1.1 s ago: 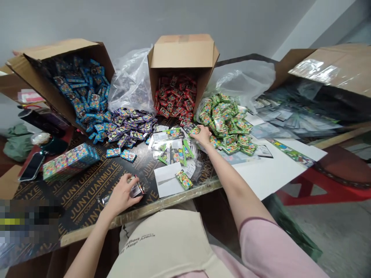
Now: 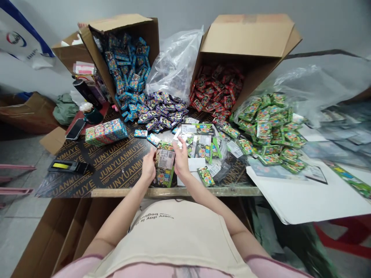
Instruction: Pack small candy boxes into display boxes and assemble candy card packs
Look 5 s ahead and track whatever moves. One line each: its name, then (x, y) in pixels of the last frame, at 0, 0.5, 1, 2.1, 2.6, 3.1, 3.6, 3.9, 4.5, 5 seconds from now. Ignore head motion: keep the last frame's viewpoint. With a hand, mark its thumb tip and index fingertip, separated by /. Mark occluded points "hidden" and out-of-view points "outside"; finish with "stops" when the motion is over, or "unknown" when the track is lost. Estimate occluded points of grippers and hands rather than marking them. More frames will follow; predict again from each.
green printed card pack in clear sleeve: (165, 166) (161, 167) (164, 168) (166, 170) (159, 164) (156, 160) stops
small green candy box: (206, 176) (206, 176) (206, 176) hidden (206, 176) (215, 172) hidden hidden hidden (218, 171)
white label sheet: (194, 169) (194, 169) (194, 169) (194, 169) (194, 169) (198, 175) (201, 179) (197, 180) (189, 187) (189, 188)
left hand: (157, 147)/(161, 149) (154, 150)/(154, 148) (160, 150)/(158, 149) (161, 160)/(160, 161) (156, 150)/(155, 144) (185, 167)/(186, 169) (192, 176)/(190, 168) (188, 173)/(186, 178) stops
right hand: (172, 142)/(175, 136) (168, 148)/(172, 138) (167, 148)/(169, 149) (171, 156)/(171, 159) (199, 160)/(203, 149) (214, 163)/(216, 158) (203, 173)/(200, 161) (199, 169)/(201, 172) (195, 171)/(193, 168) (193, 170)/(191, 157)

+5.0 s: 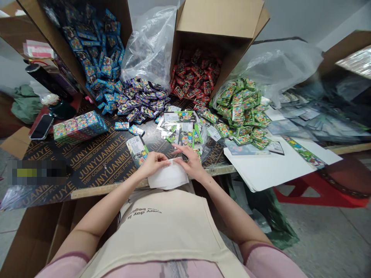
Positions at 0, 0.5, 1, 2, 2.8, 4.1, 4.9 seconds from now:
green printed card pack in clear sleeve: (138, 151) (138, 151) (138, 151) (142, 157) (142, 161) stops
small green candy box: (197, 154) (197, 154) (193, 152) (165, 156) stops
white label sheet: (168, 175) (167, 174) (167, 161) (149, 162) stops
left hand: (171, 162)/(168, 165) (171, 162)/(168, 165) (167, 153)/(167, 154) (137, 143)/(137, 140) (147, 147)/(145, 147) (144, 149)/(146, 151) (149, 150)/(144, 143)
right hand: (175, 157)/(172, 145) (173, 159)/(169, 145) (191, 153)/(203, 137) (167, 131)/(178, 112) (150, 140)/(158, 115) (145, 143)/(143, 116) (145, 142)/(147, 115)

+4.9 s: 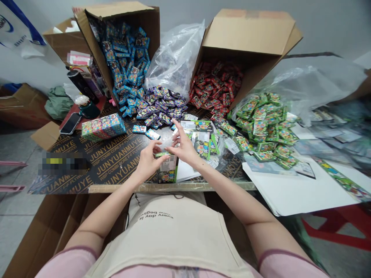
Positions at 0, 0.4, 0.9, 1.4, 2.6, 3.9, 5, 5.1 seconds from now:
green printed card pack in clear sleeve: (168, 168) (158, 147) (169, 160) (166, 166) (166, 167) (165, 167) (133, 147) (123, 151)
white label sheet: (187, 171) (187, 171) (187, 171) (187, 171) (187, 171) (187, 171) (187, 171) (176, 163)
left hand: (169, 155)/(165, 148) (140, 138)/(134, 131) (164, 172)/(163, 153) (160, 148)/(161, 149) (165, 154)/(166, 155) (168, 152)/(162, 156) (129, 155)/(132, 148) (123, 157)/(127, 148)
right hand: (165, 147)/(170, 122) (177, 146)/(186, 134) (172, 152)/(178, 122) (173, 141)/(172, 133) (175, 155)/(173, 145) (163, 149)/(165, 147) (187, 150)/(183, 148) (187, 153)/(183, 152)

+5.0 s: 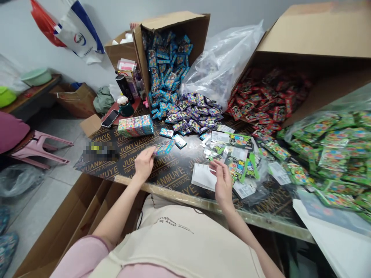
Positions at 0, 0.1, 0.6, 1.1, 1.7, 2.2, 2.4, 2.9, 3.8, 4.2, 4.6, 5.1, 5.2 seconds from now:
green printed card pack in clear sleeve: (160, 150) (150, 151) (138, 141) stops
white label sheet: (203, 177) (204, 177) (209, 174) (218, 176) (220, 183) stops
green printed card pack in clear sleeve: (232, 140) (232, 140) (232, 140) (232, 140) (234, 140) (219, 146) (209, 150) (202, 178) (190, 178) (184, 179) (192, 179) (191, 183) (192, 184)
left hand: (154, 156)/(157, 150) (147, 156)/(152, 149) (147, 149)/(140, 139) (162, 153)/(156, 141) (204, 180)/(206, 166) (206, 180)/(206, 161) (213, 183)/(198, 147) (194, 183)/(207, 182) (191, 171)/(196, 162) (190, 170)/(197, 166) (191, 171)/(194, 170) (192, 172)/(189, 169) (193, 174)/(188, 168)
right hand: (218, 165)/(212, 161) (218, 169)/(211, 166) (203, 187)/(201, 183) (208, 185)/(204, 182) (225, 154)/(230, 138) unknown

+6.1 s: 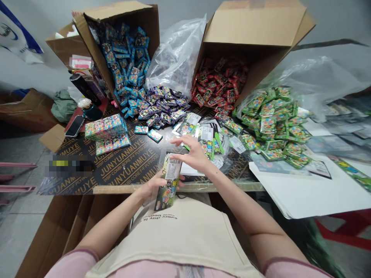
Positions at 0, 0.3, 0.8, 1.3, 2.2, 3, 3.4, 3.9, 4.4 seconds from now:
green printed card pack in clear sleeve: (168, 179) (161, 177) (163, 172) (162, 170) (167, 165) (160, 171) (163, 170) (153, 160) (163, 168)
left hand: (166, 178)/(178, 172) (163, 175)/(175, 166) (166, 166)/(167, 155) (164, 167)/(165, 154) (163, 160)/(168, 155) (163, 163)/(166, 153) (166, 167)/(167, 159) (151, 149)/(152, 147) (166, 183)/(168, 157)
right hand: (167, 155)/(169, 144) (167, 158)/(171, 149) (169, 150)/(172, 137) (166, 159)/(162, 152) (170, 140)/(166, 141) (162, 157)/(157, 148) (160, 153)/(164, 153) (154, 166)/(154, 161) (168, 160)/(170, 167)

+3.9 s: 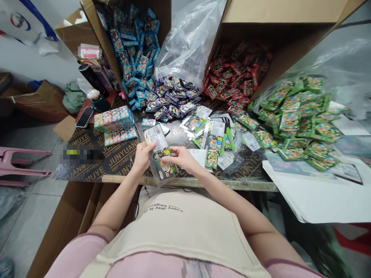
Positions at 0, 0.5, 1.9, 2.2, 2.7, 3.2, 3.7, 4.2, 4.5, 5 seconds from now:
green printed card pack in clear sleeve: (160, 153) (171, 162) (166, 143) (177, 153) (171, 157) (174, 160) (175, 160) (169, 160) (151, 153) (148, 158)
small blue candy box: (164, 129) (164, 129) (164, 129) (164, 129) (164, 129) (164, 129) (164, 129) (164, 129) (162, 129) (174, 139)
left hand: (159, 142)/(159, 141) (173, 177)/(175, 151) (162, 148)/(161, 142) (174, 157)/(174, 148) (165, 144)/(166, 137) (172, 153)/(171, 147) (172, 152)/(172, 150) (159, 150)/(160, 149) (133, 148)/(131, 146) (163, 174)/(169, 156)
right hand: (161, 159)/(161, 155) (175, 154)/(177, 161) (170, 161)/(166, 150) (192, 127)/(179, 130) (178, 142)/(177, 141) (182, 146)/(178, 147) (179, 146)/(178, 148) (185, 140)/(181, 132) (164, 137)/(164, 128) (173, 129)/(175, 128)

